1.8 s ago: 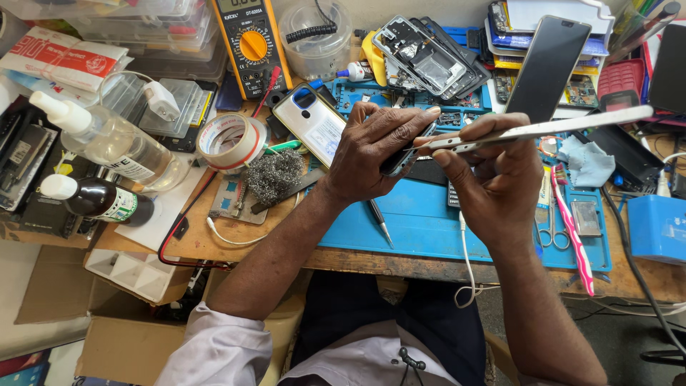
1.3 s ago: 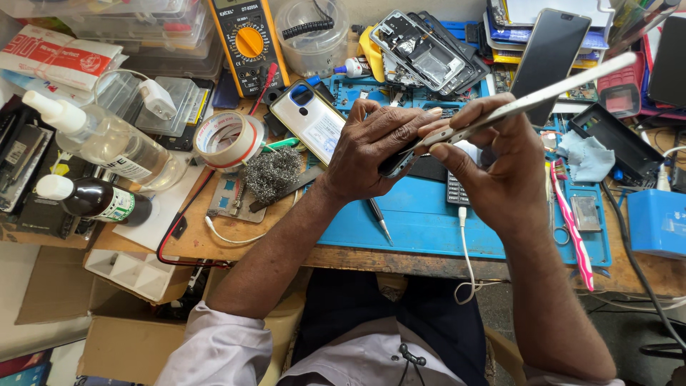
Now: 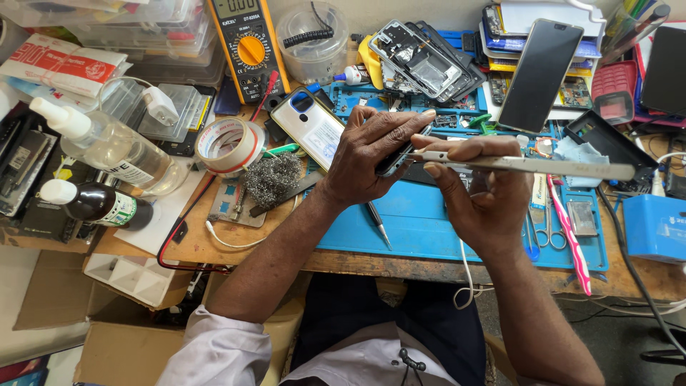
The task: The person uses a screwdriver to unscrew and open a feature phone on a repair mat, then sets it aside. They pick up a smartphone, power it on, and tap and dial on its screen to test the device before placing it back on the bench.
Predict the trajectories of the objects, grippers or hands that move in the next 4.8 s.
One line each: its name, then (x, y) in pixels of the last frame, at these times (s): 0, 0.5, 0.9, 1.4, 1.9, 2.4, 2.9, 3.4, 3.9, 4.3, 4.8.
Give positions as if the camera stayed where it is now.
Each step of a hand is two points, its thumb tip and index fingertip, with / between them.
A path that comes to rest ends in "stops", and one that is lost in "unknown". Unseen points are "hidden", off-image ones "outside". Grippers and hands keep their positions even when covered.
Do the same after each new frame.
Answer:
black touchscreen smartphone with blue-grey frame: (404, 153) (401, 151) (403, 151) (400, 151) (401, 153) (402, 154) (402, 157) (403, 156) (402, 159) (404, 153) (379, 136)
long metal scalpel: (521, 164) (522, 159) (503, 180) (512, 154) (514, 169) (517, 171) (520, 147) (525, 138) (516, 144) (510, 190) (638, 112)
left hand: (421, 158)/(429, 112) (420, 157)/(428, 110) (421, 158)/(428, 109) (418, 152)/(426, 110) (422, 159)/(428, 112) (422, 159)/(429, 113) (420, 158)/(431, 119) (425, 159)/(433, 118) (421, 160)/(431, 121) (422, 158)/(430, 111) (394, 140)/(400, 92)
right hand: (431, 166)/(461, 152) (431, 163)/(462, 150) (422, 170)/(450, 158) (423, 161)/(451, 151) (425, 169)/(452, 154) (429, 170)/(456, 155) (430, 164)/(458, 153) (434, 158)/(463, 141) (429, 163)/(456, 149) (428, 169)/(455, 160) (566, 162)/(576, 146)

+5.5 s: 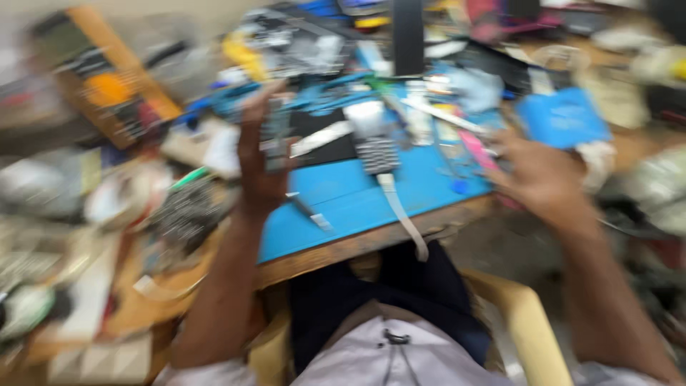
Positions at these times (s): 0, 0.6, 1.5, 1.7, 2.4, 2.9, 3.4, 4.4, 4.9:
black touchscreen smartphone with blue-grey frame: (277, 134) (311, 142) (305, 138) (304, 140) (314, 147) (317, 144) (361, 118) (315, 80) (273, 76)
pink and white toothbrush: (478, 152) (541, 162) (350, 159) (361, 146) (407, 127) (379, 149) (479, 134) stops
left hand: (296, 138)/(280, 91) (317, 145)/(302, 93) (327, 148)/(304, 96) (320, 145)/(300, 92) (335, 150)/(313, 104) (333, 148)/(318, 100) (379, 174)/(412, 179) (266, 69)/(320, 47) (224, 75)/(290, 48)
right hand: (486, 169)/(497, 130) (548, 185)/(540, 152) (376, 174)/(344, 150) (372, 163)/(346, 141) (398, 149)/(384, 120) (379, 159)/(356, 148) (406, 134)/(385, 110) (346, 82)/(353, 50) (334, 111)/(312, 91)

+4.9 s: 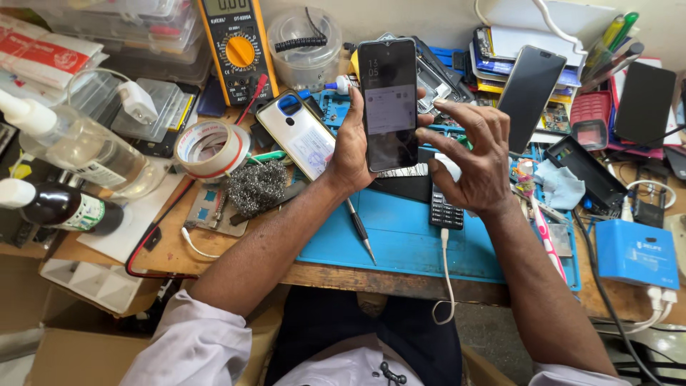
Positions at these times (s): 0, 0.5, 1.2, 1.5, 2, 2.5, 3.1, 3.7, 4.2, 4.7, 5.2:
black touchscreen smartphone with blue-grey frame: (389, 105) (399, 115) (387, 108) (389, 109) (386, 110) (389, 110) (390, 113) (389, 112) (392, 115) (387, 110) (387, 111)
left hand: (347, 86)/(417, 89) (357, 94)/(418, 98) (350, 92)/(403, 81) (351, 94)/(406, 86) (354, 103)/(411, 95) (352, 101)/(411, 91) (350, 98)/(409, 92) (350, 98)/(411, 92) (353, 98)/(409, 86) (349, 98)/(406, 88) (356, 95)/(406, 85)
right hand: (430, 159)/(421, 134) (424, 152)/(417, 125) (440, 144)/(435, 115) (427, 161)/(413, 134) (453, 185)/(440, 142) (423, 180)/(404, 155) (418, 179)/(403, 157) (418, 178)/(404, 156) (460, 150)/(438, 128) (439, 162)/(423, 142) (404, 184)/(416, 152)

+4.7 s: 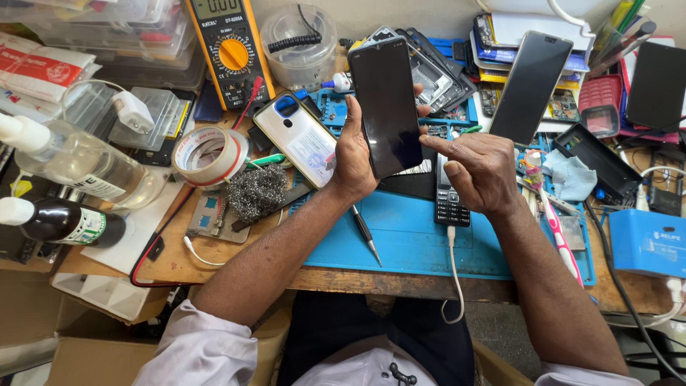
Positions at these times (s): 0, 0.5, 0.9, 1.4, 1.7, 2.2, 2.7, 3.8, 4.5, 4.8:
black touchscreen smartphone with blue-grey frame: (386, 107) (386, 107) (389, 109) (387, 104) (390, 100) (387, 96) (394, 100) (407, 110) stops
left hand: (345, 96)/(405, 83) (353, 93)/(404, 80) (354, 94)/(405, 81) (351, 89)/(403, 74) (349, 91)/(413, 84) (348, 93)/(412, 91) (354, 95)/(417, 96) (368, 104)/(424, 107) (368, 108)/(421, 114) (365, 104)/(422, 113)
right hand: (442, 158)/(425, 139) (407, 183)/(418, 149) (394, 202)/(383, 163) (414, 174)/(424, 128) (416, 168)/(432, 128) (412, 172)/(421, 129) (404, 178)/(413, 124) (396, 186)/(407, 127) (406, 168)/(424, 116) (410, 164)/(427, 116)

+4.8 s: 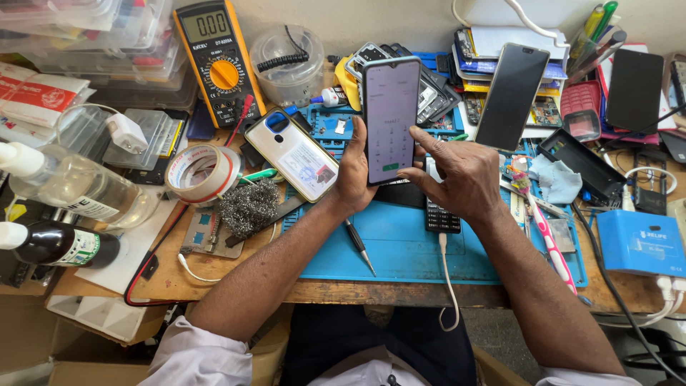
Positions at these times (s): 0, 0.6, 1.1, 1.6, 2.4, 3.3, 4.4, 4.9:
black touchscreen smartphone with blue-grey frame: (390, 120) (394, 122) (393, 122) (375, 108) (380, 114) (390, 124) (377, 123) (375, 122)
left hand: (352, 118)/(408, 124) (354, 116)/(413, 119) (355, 118)/(412, 120) (335, 103)/(399, 105) (340, 107)/(404, 111) (352, 114)/(412, 118) (340, 113)/(402, 114) (339, 117)/(401, 120)
right hand: (398, 174)/(412, 127) (385, 196)/(389, 147) (387, 194)/(396, 137) (389, 198)/(390, 155) (412, 171)/(426, 127) (434, 147)/(450, 110) (578, 89)/(599, 61) (541, 244)/(540, 226)

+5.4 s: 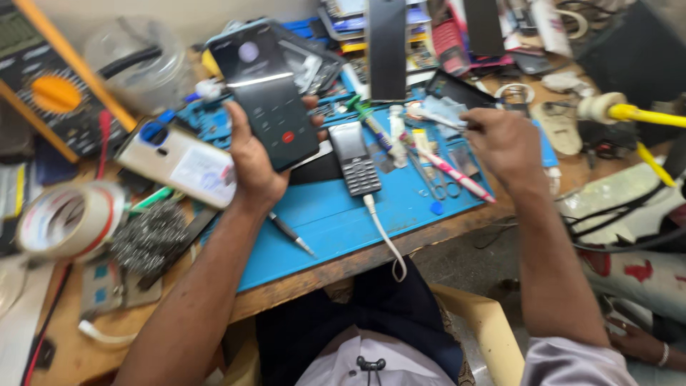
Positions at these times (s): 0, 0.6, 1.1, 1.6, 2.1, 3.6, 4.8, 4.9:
black touchscreen smartphone with blue-grey frame: (265, 96) (253, 91) (261, 98) (268, 100) (265, 99) (266, 99) (502, 198) (460, 205)
left hand: (223, 103)/(291, 89) (213, 100)/(281, 84) (221, 101)/(288, 86) (225, 103)/(291, 90) (222, 100)/(288, 85) (223, 100)/(288, 86) (364, 224)/(547, 226) (356, 215)/(534, 214)
right hand: (464, 135)/(462, 118) (348, 186)/(371, 130) (404, 113)/(409, 93) (350, 202)/(365, 140) (396, 106)/(409, 55) (416, 103)/(415, 53) (437, 209)/(453, 168) (434, 214)/(448, 173)

